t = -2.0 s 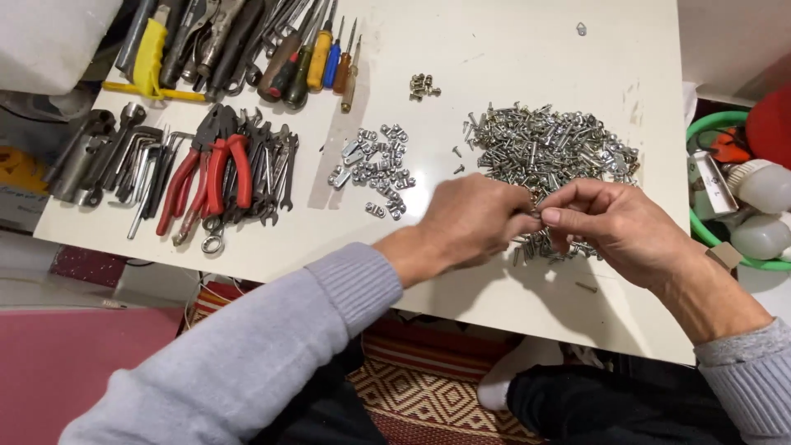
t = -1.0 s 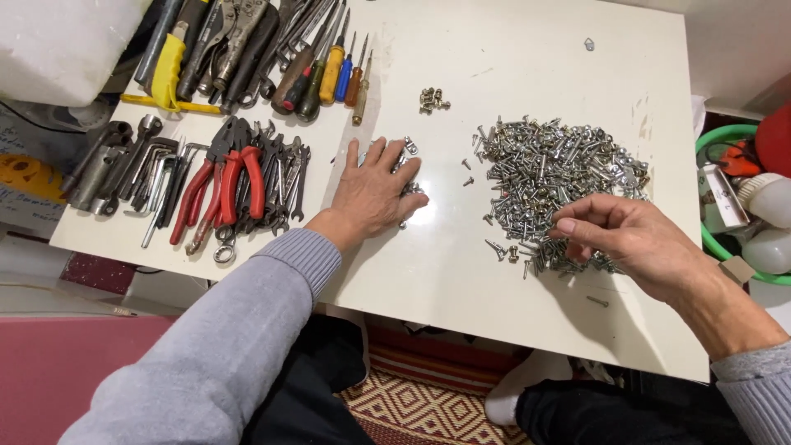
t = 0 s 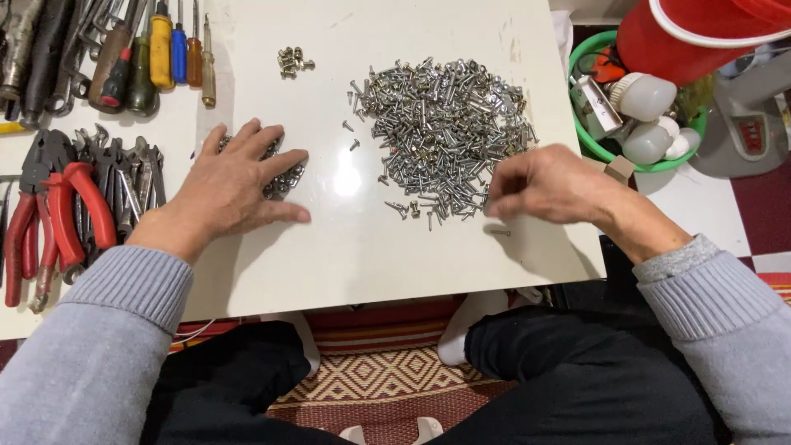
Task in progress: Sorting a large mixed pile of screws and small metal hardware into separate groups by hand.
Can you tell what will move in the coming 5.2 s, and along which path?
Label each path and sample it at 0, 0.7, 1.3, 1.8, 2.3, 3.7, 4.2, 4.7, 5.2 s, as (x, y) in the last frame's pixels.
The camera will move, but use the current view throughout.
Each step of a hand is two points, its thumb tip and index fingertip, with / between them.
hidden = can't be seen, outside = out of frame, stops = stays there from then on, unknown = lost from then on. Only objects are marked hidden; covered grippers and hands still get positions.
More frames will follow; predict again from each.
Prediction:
single steel screw: (498, 231) (524, 172) hidden hidden hidden hidden hidden hidden hidden
left hand: (317, 217)/(301, 158) (362, 188)/(355, 167) (413, 192)/(397, 165) (428, 203)/(410, 165) (425, 179)/(410, 159) (420, 188)/(413, 170) (421, 189)/(415, 169) (479, 168)/(463, 154) (452, 148)/(457, 157)
right hand: (495, 216)/(493, 206) (530, 169)/(535, 161) (514, 155)/(506, 149) (496, 158)/(500, 143) (531, 127)/(523, 122) (519, 150)/(509, 158) (519, 149)/(526, 154) (486, 152)/(475, 149) (476, 155)/(467, 153)

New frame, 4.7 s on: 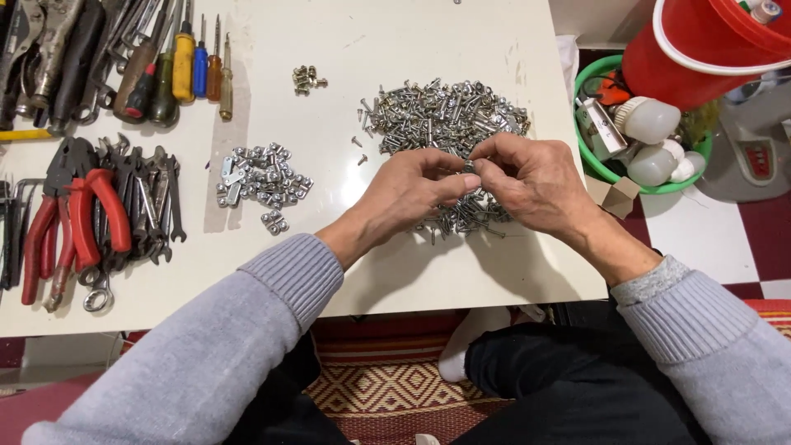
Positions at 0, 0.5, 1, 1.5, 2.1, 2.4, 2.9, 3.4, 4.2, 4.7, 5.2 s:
small metal clamp with screw: (470, 167) (461, 171) (462, 183) hidden hidden hidden hidden hidden hidden hidden hidden
left hand: (476, 181)/(460, 167) (451, 161)/(454, 169) (457, 168)/(454, 174) (304, 161)/(298, 159) (289, 198)/(251, 160) (266, 231)/(270, 159) (375, 184)/(372, 180) (443, 190)/(442, 192) (413, 195)/(413, 190) (421, 190)/(428, 183) (432, 195)/(431, 188)
right hand: (483, 166)/(472, 163) (473, 168)/(464, 166) (467, 172)/(456, 166) (462, 175)/(454, 169) (463, 167)/(451, 158) (467, 163)/(456, 153) (473, 170)/(469, 164) (454, 197)/(447, 188) (482, 187)/(485, 180) (468, 167)/(463, 157) (465, 165)/(463, 161)

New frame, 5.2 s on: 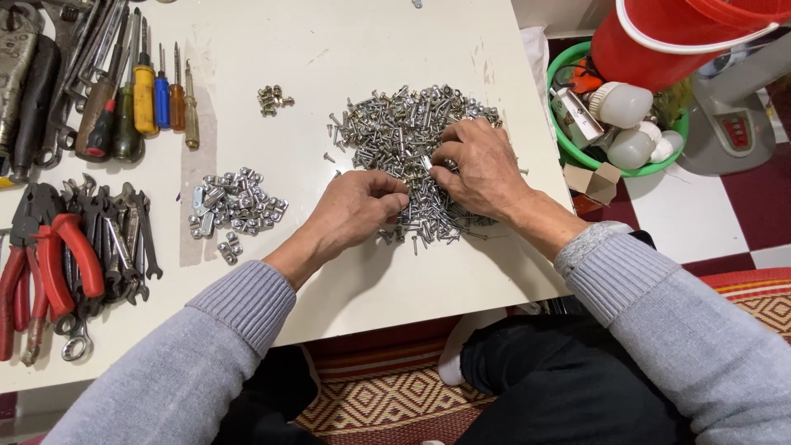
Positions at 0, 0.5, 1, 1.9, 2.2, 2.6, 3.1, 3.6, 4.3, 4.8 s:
small shiny metal bracket: (426, 162) (423, 162) (416, 161) (401, 159) hidden hidden hidden hidden hidden hidden
left hand: (404, 202)/(404, 195) (406, 202)/(406, 199) (406, 209)/(408, 206) (400, 173)/(400, 160) (378, 173)/(376, 165) (291, 189)/(297, 183) (261, 194)/(266, 187) (294, 191)/(289, 179) (338, 181)/(335, 166) (394, 191)/(381, 179)
right hand: (436, 168)/(435, 165) (429, 167)/(431, 164) (434, 172)/(436, 168) (401, 182)/(394, 151) (412, 172)/(397, 145) (427, 155)/(423, 148) (428, 161)/(426, 159) (434, 164)/(430, 157) (430, 154)/(429, 147) (406, 176)/(398, 165)

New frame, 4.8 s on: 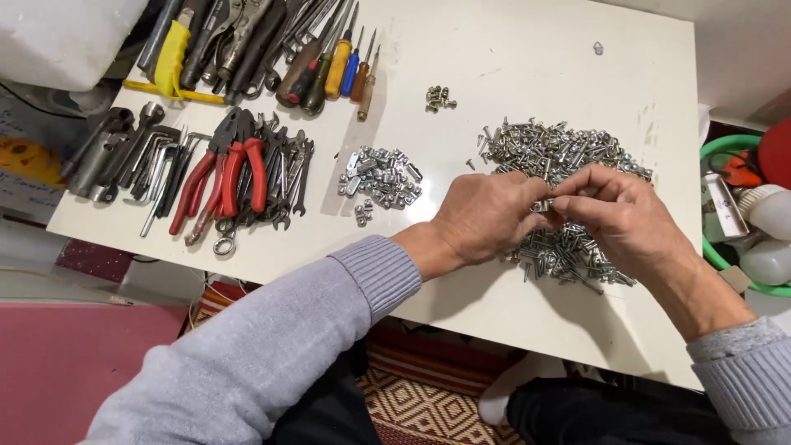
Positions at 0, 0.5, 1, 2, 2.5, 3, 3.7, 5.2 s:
silver metal sleeve: (548, 201) (438, 165) (434, 169) (426, 178) stops
left hand: (548, 219)/(538, 203) (434, 168)/(433, 160) (408, 174)/(404, 166) (508, 240)/(515, 209) (535, 251)/(542, 215) (519, 235)/(534, 222) (531, 232)/(528, 217) (524, 237)/(529, 221)
right hand: (563, 210)/(559, 197) (592, 204)/(595, 189) (547, 219)/(543, 200) (593, 204)/(588, 203) (581, 259)/(589, 222) (592, 224)/(591, 220) (564, 242)/(557, 236) (638, 214)/(625, 206)

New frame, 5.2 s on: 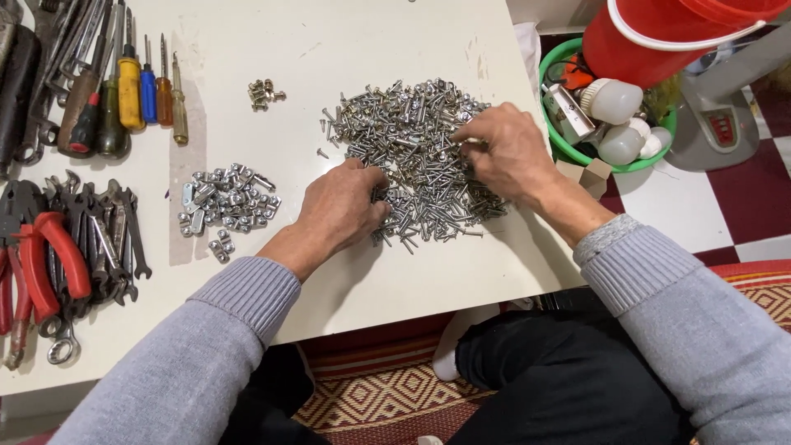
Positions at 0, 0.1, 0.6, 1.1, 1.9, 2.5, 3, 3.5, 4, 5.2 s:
small flat metal plate: hidden hidden hidden (468, 158) (463, 151) (434, 167) (389, 163) (390, 163) (383, 169) (347, 173)
left hand: (380, 202)/(381, 185) (379, 205)/(380, 186) (379, 206)/(382, 187) (380, 208)/(383, 189) (391, 185)/(391, 172) (415, 174)/(426, 163) (388, 168)/(384, 158) (386, 168)/(386, 163) (384, 179)/(384, 163) (333, 175)/(345, 161)
right hand: (465, 143)/(453, 140) (474, 143)/(467, 134) (485, 151)/(479, 139) (466, 164)/(471, 152) (476, 155)/(468, 151) (452, 185)/(443, 170) (488, 195)/(473, 185) (488, 187)/(478, 180) (478, 198)/(467, 192) (413, 199)/(404, 186)

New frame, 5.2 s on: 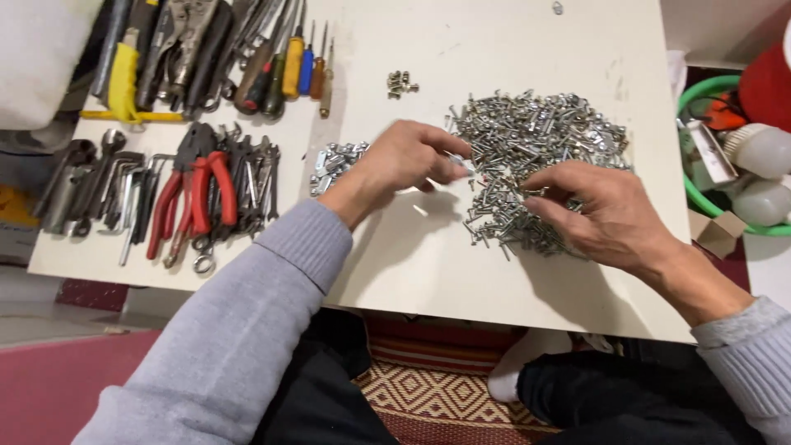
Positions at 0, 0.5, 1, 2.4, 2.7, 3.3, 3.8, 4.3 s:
small flat metal plate: (471, 167) (341, 143) hidden hidden hidden hidden hidden hidden
left hand: (459, 165)/(471, 154) (342, 157)/(346, 139) (341, 151)/(337, 138) (486, 212)/(488, 187) (486, 213)/(489, 189) (484, 212)/(488, 190) (484, 209)/(488, 192) (527, 182)/(526, 167)
right hand: (534, 206)/(527, 192) (534, 203)/(528, 193) (540, 197)/(536, 186) (580, 177)/(578, 176) (567, 177)/(568, 174) (563, 178)/(567, 176) (571, 170)/(570, 177) (577, 173)/(581, 161)

